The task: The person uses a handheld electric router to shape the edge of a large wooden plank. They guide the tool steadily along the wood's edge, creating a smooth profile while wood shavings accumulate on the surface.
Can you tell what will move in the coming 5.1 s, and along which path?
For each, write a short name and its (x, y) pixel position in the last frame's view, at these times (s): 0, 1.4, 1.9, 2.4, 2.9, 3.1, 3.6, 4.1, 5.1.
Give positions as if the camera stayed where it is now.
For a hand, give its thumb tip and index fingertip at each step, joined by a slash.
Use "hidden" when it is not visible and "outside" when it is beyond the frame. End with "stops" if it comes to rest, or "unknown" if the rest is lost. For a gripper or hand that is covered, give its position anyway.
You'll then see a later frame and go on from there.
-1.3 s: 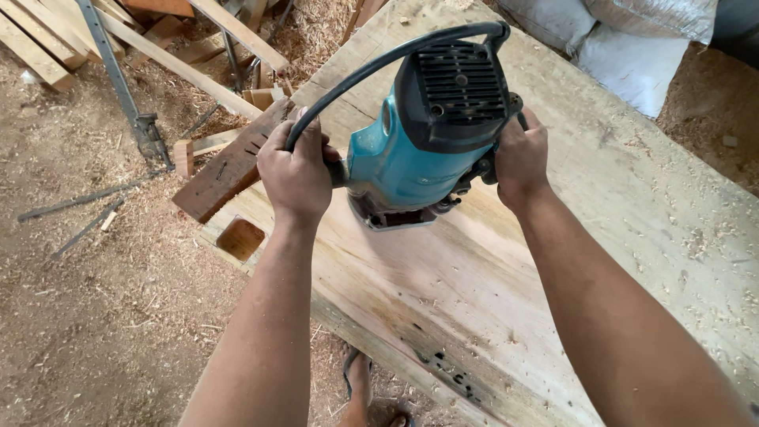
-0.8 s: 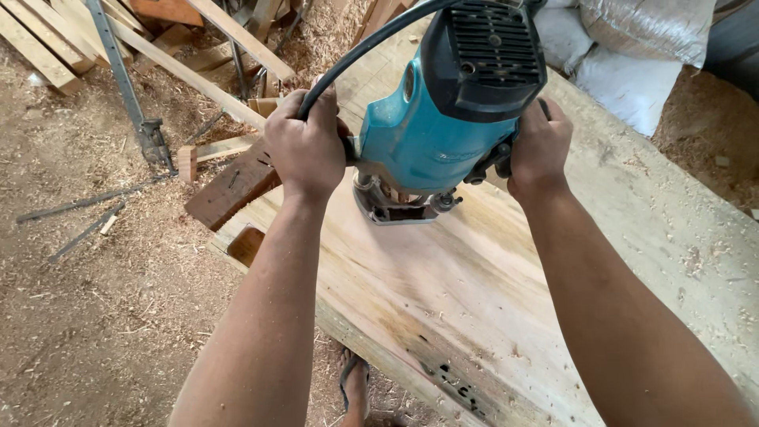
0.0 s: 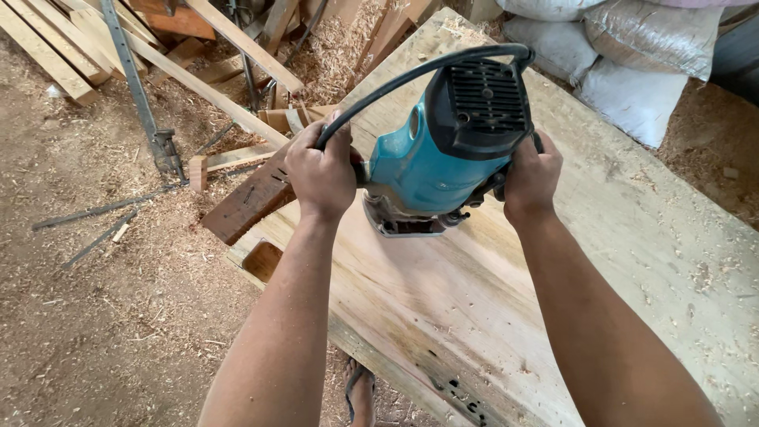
teal and black corded plunge router: (436, 160) (433, 153) (433, 167) (425, 161) (421, 173) stops
left hand: (338, 114)/(349, 140) (353, 240)/(372, 268) (345, 164)/(355, 175) (358, 199)/(362, 202) (363, 200)/(370, 212) (365, 202)/(374, 214) (359, 202)/(373, 215) (356, 207)/(370, 215) (358, 210)/(373, 216)
right hand: (517, 124)/(508, 140) (513, 126)/(519, 126) (483, 113)/(480, 107) (470, 91)/(457, 107) (467, 103)/(458, 122) (467, 103)/(457, 122) (469, 108)/(456, 123) (474, 108)/(458, 124) (475, 106)/(459, 125)

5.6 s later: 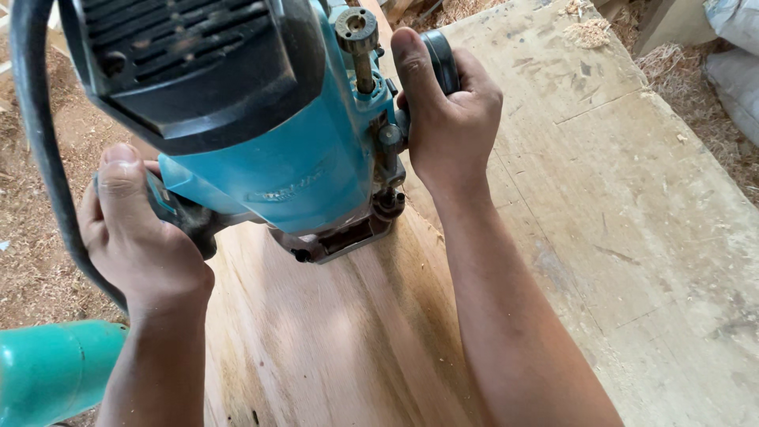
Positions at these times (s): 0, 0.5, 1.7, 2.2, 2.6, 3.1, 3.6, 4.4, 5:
left hand: (111, 160)/(173, 183) (99, 154)/(154, 179) (104, 160)/(157, 182) (118, 166)/(172, 187) (106, 162)/(161, 187) (112, 162)/(168, 175) (108, 161)/(167, 182) (110, 160)/(164, 192) (112, 158)/(172, 186)

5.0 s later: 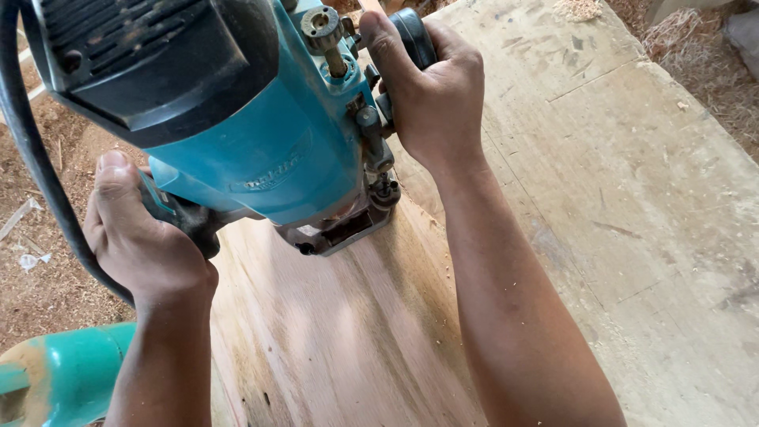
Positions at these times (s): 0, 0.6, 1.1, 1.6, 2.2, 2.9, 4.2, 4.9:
teal and black corded plunge router: (245, 138) (258, 143) (250, 133) (250, 132) (263, 140) (251, 135) stops
left hand: (104, 161)/(163, 186) (119, 169)/(177, 188) (103, 166)/(159, 189) (108, 175)/(166, 194) (123, 172)/(187, 181) (106, 171)/(167, 192) (108, 175)/(155, 194) (110, 178)/(164, 203)
right hand: (373, 23)/(385, 66) (373, 31)/(384, 71) (379, 14)/(381, 47) (376, 16)/(377, 47) (380, 26)/(388, 68) (376, 18)/(378, 47) stops

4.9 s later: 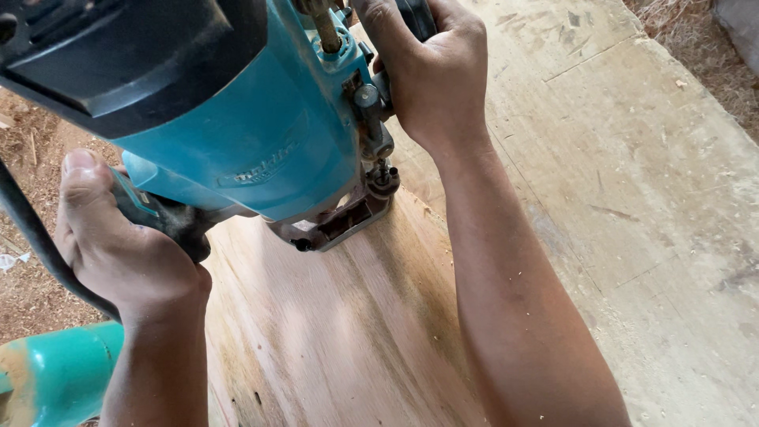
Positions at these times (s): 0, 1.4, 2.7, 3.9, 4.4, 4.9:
left hand: (77, 170)/(139, 196) (85, 180)/(136, 189) (88, 177)/(145, 187) (87, 179)/(147, 180) (89, 188)/(140, 174) (87, 188)/(142, 189)
right hand: (371, 2)/(371, 28) outside/(369, 33) (371, 5)/(367, 25) (378, 13)/(371, 27) (368, 12)/(368, 47) (397, 31)/(377, 27)

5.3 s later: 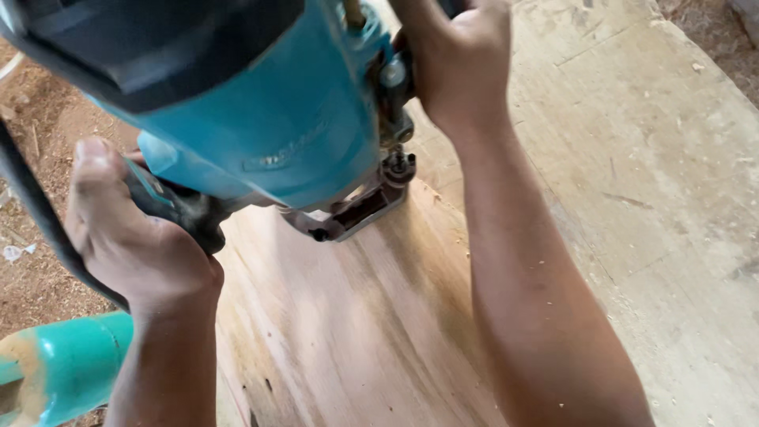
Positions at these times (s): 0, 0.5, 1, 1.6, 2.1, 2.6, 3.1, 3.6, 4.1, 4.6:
teal and black corded plunge router: (259, 113) (238, 92) (231, 100) (226, 99) (227, 109) (199, 99) (231, 118) (236, 114) (233, 106) (232, 91)
left hand: (87, 166)/(161, 171) (40, 102)/(109, 133) (31, 86)/(89, 124) outside/(64, 117) outside/(55, 128) outside/(35, 119) outside/(67, 131) outside/(69, 135) outside/(62, 124) outside/(60, 118)
right hand: outside/(404, 17) outside/(386, 11) outside outside outside outside outside/(383, 13) outside/(385, 4) outside/(393, 9) outside

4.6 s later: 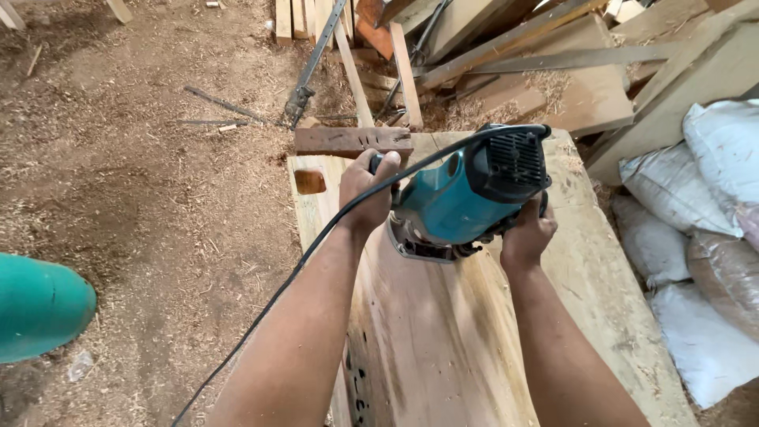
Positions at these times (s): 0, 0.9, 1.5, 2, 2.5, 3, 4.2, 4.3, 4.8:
left hand: (396, 153)/(394, 172) (396, 153)/(395, 164) (397, 152)/(393, 169) (392, 139)/(391, 163) (392, 137)/(392, 161) (393, 137)/(396, 163) (393, 139)/(397, 164) stops
right hand: (539, 188)/(523, 187) (539, 195)/(525, 192) (538, 192)/(521, 192) (549, 171)/(527, 176) (546, 179)/(522, 176) (548, 182)/(530, 170) (543, 187)/(525, 177) (542, 189)/(526, 175) (542, 187)/(525, 183)

